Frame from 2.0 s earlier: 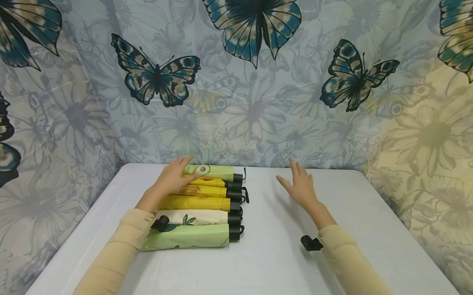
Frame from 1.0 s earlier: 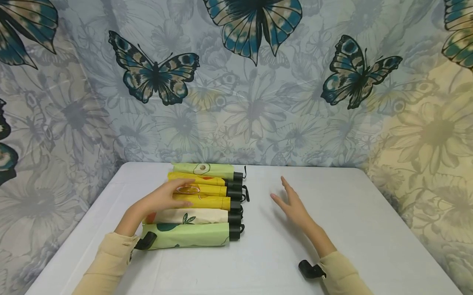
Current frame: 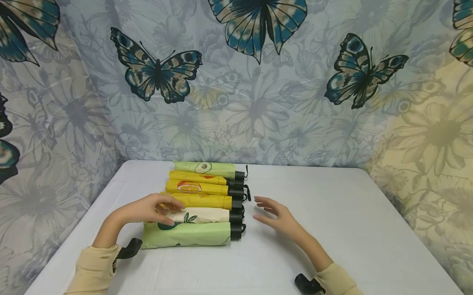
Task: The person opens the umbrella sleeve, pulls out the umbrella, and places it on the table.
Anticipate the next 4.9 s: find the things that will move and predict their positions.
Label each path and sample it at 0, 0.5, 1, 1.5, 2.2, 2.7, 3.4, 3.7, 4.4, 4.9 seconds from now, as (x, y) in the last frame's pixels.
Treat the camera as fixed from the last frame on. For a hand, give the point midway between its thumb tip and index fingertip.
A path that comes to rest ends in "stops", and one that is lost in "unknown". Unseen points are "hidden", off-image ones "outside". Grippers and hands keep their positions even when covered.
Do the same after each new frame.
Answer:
black folding umbrella with yellow tip: (236, 232) (236, 232) (236, 232) (235, 233) (235, 235) (236, 236) (238, 236) (241, 236) (248, 233) (253, 233)
left hand: (184, 216) (182, 226) (180, 229) (180, 230) stops
right hand: (261, 207) (252, 219) (247, 225) (243, 232) (243, 236) (241, 237) (244, 238) (249, 237) (265, 232) (276, 229)

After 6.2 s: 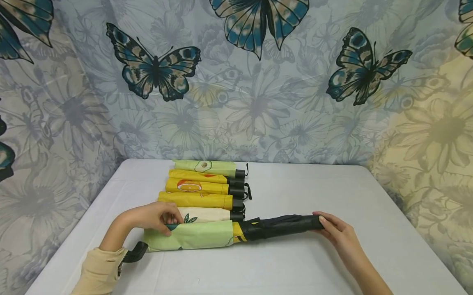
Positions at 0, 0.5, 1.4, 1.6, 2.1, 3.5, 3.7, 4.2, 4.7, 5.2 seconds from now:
black folding umbrella with yellow tip: (277, 227) (291, 225) (298, 224) (299, 227) (299, 232) (304, 234) stops
left hand: (182, 232) (182, 232) (182, 231) (183, 231) (182, 231) (184, 216) stops
right hand: (324, 217) (343, 215) (348, 219) (348, 222) (350, 230) (289, 205) (280, 205) (262, 207) (247, 211) (238, 215)

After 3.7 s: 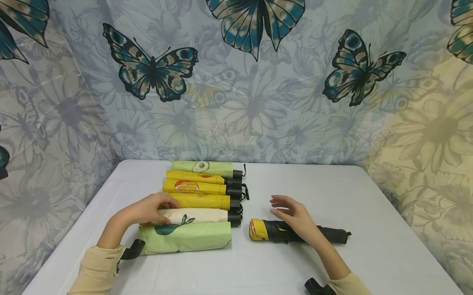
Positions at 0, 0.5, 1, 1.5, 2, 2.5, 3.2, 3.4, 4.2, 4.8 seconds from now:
black folding umbrella with green striped tip: (234, 218) (234, 218) (234, 218) (232, 216) (234, 216) (234, 217) (235, 216) (237, 215) (239, 213) (243, 213)
left hand: (181, 217) (182, 217) (182, 217) (181, 217) (180, 217) (176, 217) (175, 219) stops
right hand: (277, 204) (259, 207) (244, 212) (236, 216) (237, 219) (237, 220) (238, 217) (241, 215) (249, 211) (252, 212)

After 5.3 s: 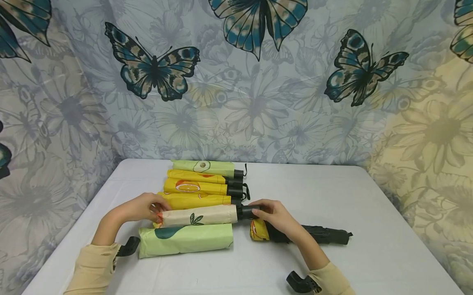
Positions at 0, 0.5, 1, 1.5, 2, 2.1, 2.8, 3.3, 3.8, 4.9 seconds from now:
black folding umbrella with green striped tip: (247, 212) (252, 208) (261, 207) (268, 206) (278, 206) (280, 206) (296, 208) (298, 212) (298, 214) (300, 217)
right hand: (257, 209) (270, 202) (288, 197) (306, 194) (323, 195) (325, 195) (349, 199) (349, 207) (343, 213) (341, 207)

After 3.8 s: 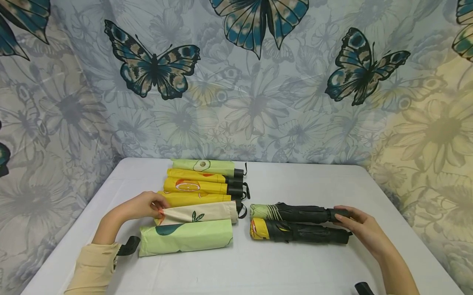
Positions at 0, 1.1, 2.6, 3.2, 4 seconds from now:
left hand: (172, 215) (175, 213) (176, 199) stops
right hand: (343, 212) (342, 206) (287, 181) (265, 185) (245, 191)

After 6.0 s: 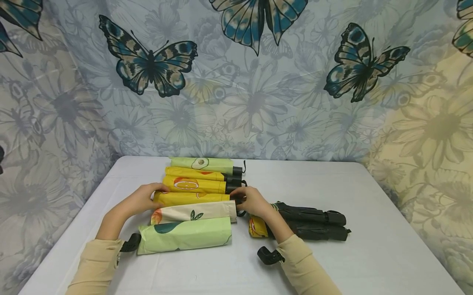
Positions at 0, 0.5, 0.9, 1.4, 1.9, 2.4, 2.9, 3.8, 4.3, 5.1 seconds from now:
black folding umbrella with pale green patterned tip: (234, 197) (234, 196) (234, 195) (235, 194) (239, 193) (244, 194) (249, 192) (256, 190) (265, 189) (276, 190)
right hand: (238, 202) (239, 201) (241, 196) (243, 191) (250, 189) (261, 187) (271, 183) (285, 180) (301, 179) (322, 178)

